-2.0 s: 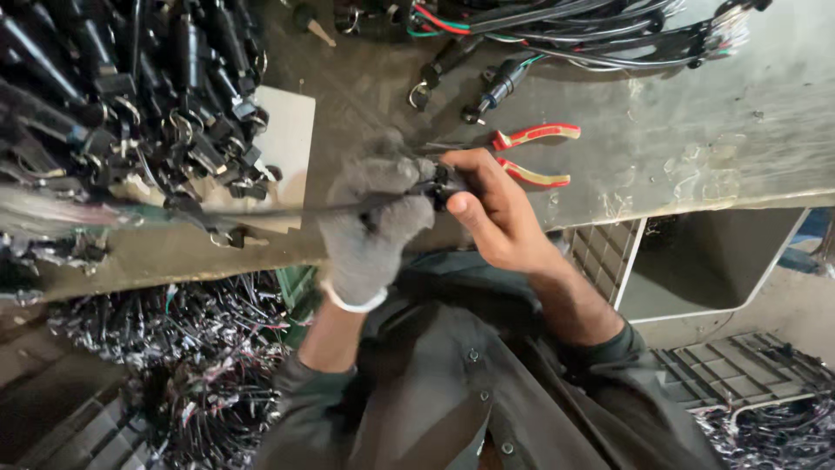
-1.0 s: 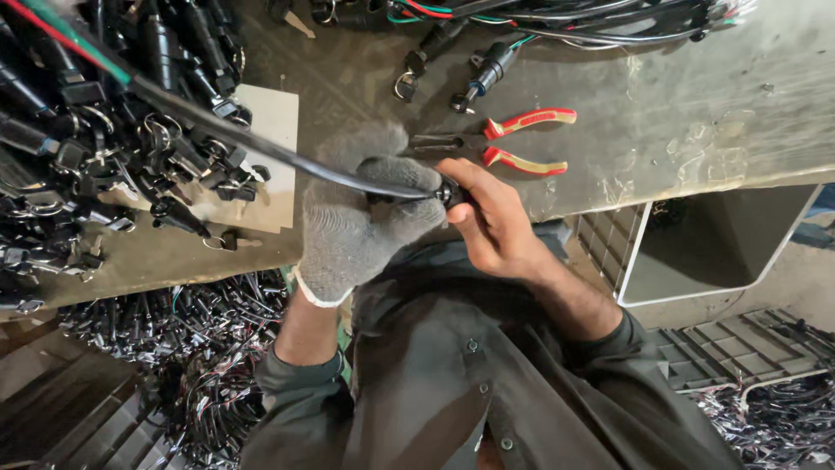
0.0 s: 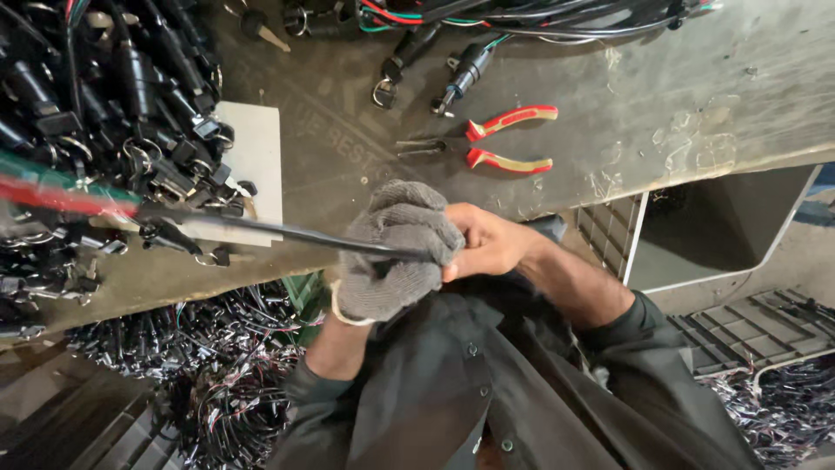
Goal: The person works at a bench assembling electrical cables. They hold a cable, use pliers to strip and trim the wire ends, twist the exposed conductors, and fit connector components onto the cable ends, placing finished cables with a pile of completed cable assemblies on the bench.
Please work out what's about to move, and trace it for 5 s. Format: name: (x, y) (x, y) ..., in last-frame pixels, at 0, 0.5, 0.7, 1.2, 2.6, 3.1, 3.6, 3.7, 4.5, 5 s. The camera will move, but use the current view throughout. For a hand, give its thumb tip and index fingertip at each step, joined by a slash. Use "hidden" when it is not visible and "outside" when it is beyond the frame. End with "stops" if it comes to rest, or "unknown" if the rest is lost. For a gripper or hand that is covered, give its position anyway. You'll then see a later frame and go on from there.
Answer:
red and yellow pliers: (491, 142) (475, 141) (481, 149) (465, 205) (476, 211) (476, 154) stops
black key switch with cable: (333, 242) (356, 135) (409, 129) (500, 179) (517, 201) (242, 254) hidden hidden hidden hidden
black key switch with cable: hidden hidden hidden hidden hidden hidden (434, 11) (418, 119) (372, 259) (437, 227)
left hand: (441, 270)/(445, 247) (384, 198)/(387, 163) (396, 210)/(396, 178) (409, 241)/(413, 183) (444, 282)/(460, 195) (272, 244)/(150, 200) (369, 142)/(309, 68) (406, 193)/(377, 116) (363, 237)/(392, 219) (483, 284)/(480, 245)
right hand: (446, 272)/(419, 250) (438, 201)/(480, 124) (470, 180)/(492, 136) (422, 197)/(460, 175) (427, 214)/(459, 191) (443, 185)/(476, 127) (490, 57)/(471, 43) (476, 107)/(462, 105) (408, 273)/(402, 253) (608, 296)/(517, 288)

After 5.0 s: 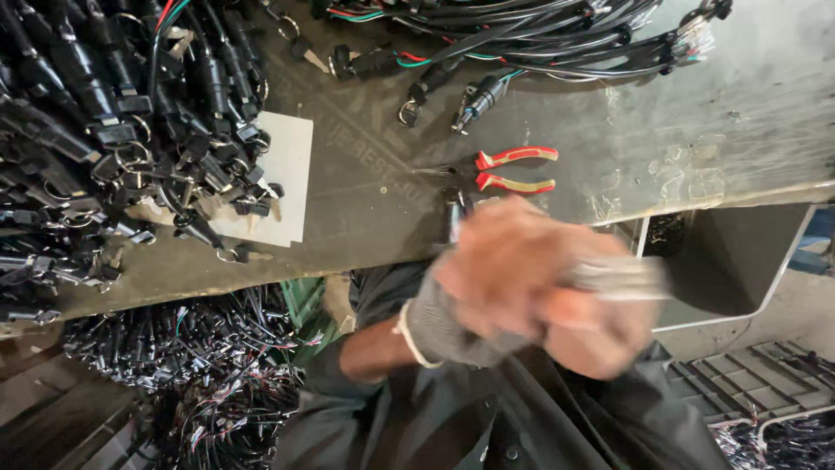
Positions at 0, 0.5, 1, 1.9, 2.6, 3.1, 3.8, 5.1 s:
red and yellow pliers: (498, 170) (498, 170) (498, 170) (498, 170) (498, 170) (491, 177) (488, 214) (490, 226)
black key switch with cable: (459, 228) (474, 192) (349, 257) (404, 151) (393, 150) (428, 143) (530, 184) (524, 161)
left hand: (496, 289)/(493, 256) (441, 249)/(452, 248) (442, 239)/(430, 220) (456, 236)/(445, 182) (453, 247)/(456, 225) (416, 209)/(422, 188) (432, 248)/(442, 189) (466, 259)/(449, 195)
right hand: (617, 268)/(533, 278) (623, 116)/(577, 100) (448, 239)/(445, 198) (465, 236)/(447, 228) (462, 248)/(444, 210) (476, 206)/(505, 155) (451, 210)/(491, 192) (453, 220)/(483, 203)

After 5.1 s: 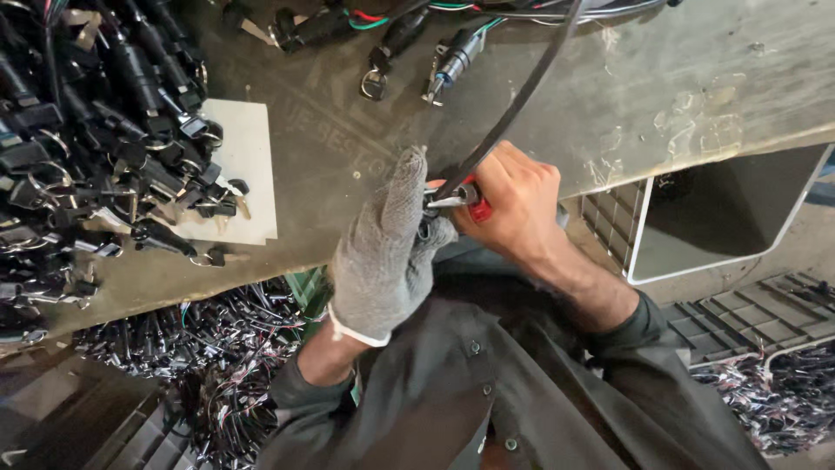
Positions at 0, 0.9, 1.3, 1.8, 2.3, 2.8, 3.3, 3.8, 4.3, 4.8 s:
red and yellow pliers: (472, 201) (484, 131) (490, 92) stops
black key switch with cable: (502, 127) (386, 153) (328, 154) (318, 160) (329, 150) (360, 125) hidden hidden hidden hidden
black key switch with cable: hidden hidden hidden hidden hidden hidden hidden outside (452, 139) (373, 243)
left hand: (448, 240)/(419, 176) (355, 196)/(389, 150) (390, 180)/(384, 164) (391, 170)/(407, 176) (437, 193)/(435, 194) (439, 189)/(430, 176) unknown
right hand: (435, 195)/(464, 174) (461, 158)/(489, 105) (422, 220)/(440, 205) (413, 191)/(432, 182) (437, 210)/(439, 195) (458, 202)/(467, 222) (502, 90)/(511, 63) outside (469, 142)/(436, 148) (394, 255)/(393, 229)

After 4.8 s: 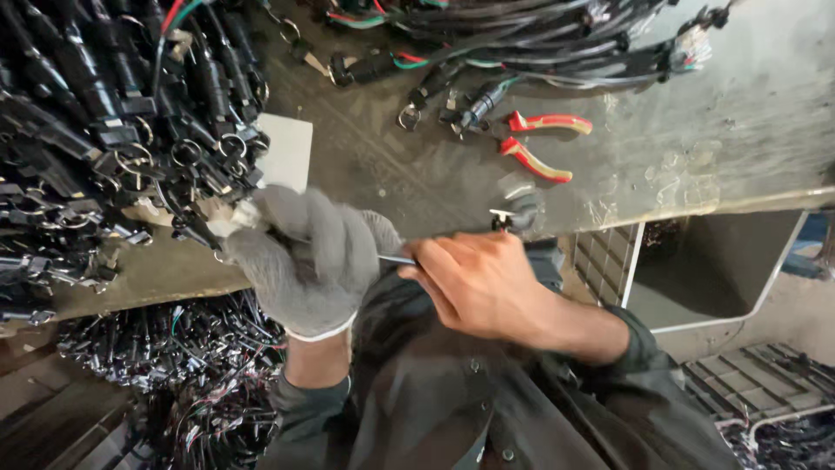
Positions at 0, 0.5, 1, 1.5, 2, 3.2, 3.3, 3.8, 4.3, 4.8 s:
red and yellow pliers: (526, 137) (526, 137) (526, 137) (526, 137) (526, 137) (526, 137) (526, 137) (526, 137) (542, 169) (478, 214)
black key switch with cable: (398, 260) (502, 307) (422, 171) (357, 228) (364, 211) (378, 231) (367, 259) (409, 139) (466, 166) (509, 174)
left hand: (348, 215)/(355, 194) (540, 334)/(548, 306) (408, 221)/(436, 201) (437, 236)/(417, 206) (452, 237)/(439, 209) (446, 276)/(456, 237) (446, 287)/(455, 255) (425, 202)/(432, 169) (430, 230)/(445, 208) (429, 248)/(428, 197)
right hand: (413, 275)/(415, 251) (674, 349)/(640, 330) (524, 161)/(518, 126) (459, 233)/(449, 184) (460, 238)/(449, 200) (456, 261)/(432, 256) (459, 277)/(429, 267) (450, 233)/(480, 169) (507, 204)/(513, 179) (449, 200)/(477, 189)

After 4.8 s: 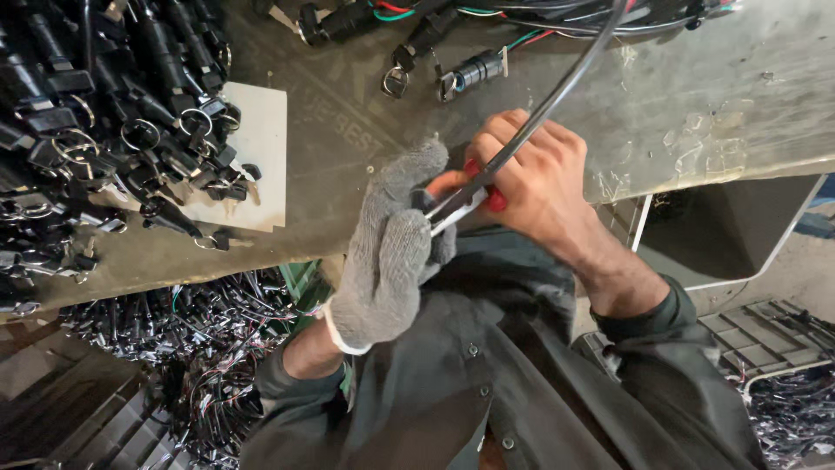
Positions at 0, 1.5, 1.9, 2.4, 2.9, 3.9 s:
red and yellow pliers: (480, 193) (473, 215) (463, 210) (474, 112) stops
black key switch with cable: (515, 144) (540, 202) (527, 165) hidden hidden hidden
black key switch with cable: (480, 68) (480, 68) (480, 68) (480, 68) (549, 108) (377, 235)
left hand: (425, 232)/(423, 173) (464, 287)/(471, 201) (442, 243)/(430, 175) (252, 173)/(195, 128) (502, 175)/(481, 132) (319, 209)/(344, 182)
right hand: (448, 173)/(479, 161) (426, 210)/(464, 190) (449, 208)/(464, 181) (501, 116)/(509, 65) (574, 88)/(594, 59) (393, 248)/(397, 229)

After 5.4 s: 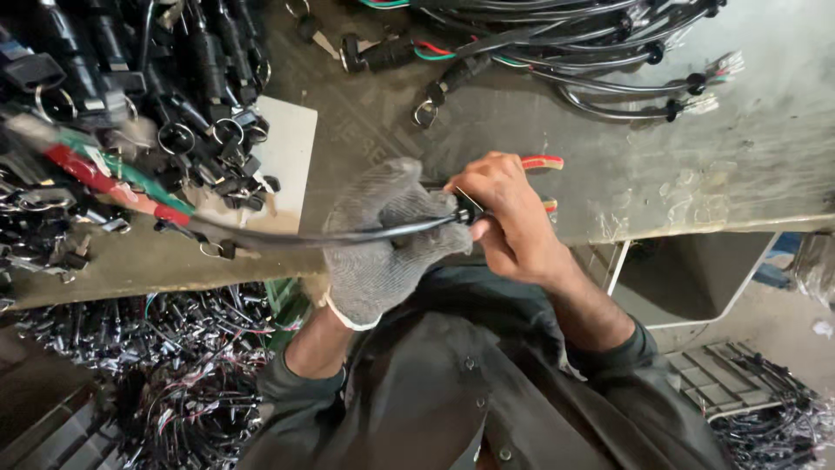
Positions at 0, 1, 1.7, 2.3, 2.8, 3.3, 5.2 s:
red and yellow pliers: (536, 164) (536, 164) (491, 184) (498, 207) (485, 203) (485, 207) (510, 150)
black key switch with cable: (365, 236) (398, 212) (389, 114) (538, 179) (477, 151) (508, 157) hidden
left hand: (455, 239)/(423, 187) (472, 273)/(482, 242) (406, 188)/(416, 163) (450, 249)/(446, 179) (463, 254)/(430, 177) (463, 251)/(433, 186) (400, 146)/(348, 65)
right hand: (474, 218)/(466, 193) (473, 262)/(428, 229) (459, 217)/(503, 149) (454, 201)/(488, 178) (462, 209)/(479, 183) (450, 212)/(477, 194) unknown

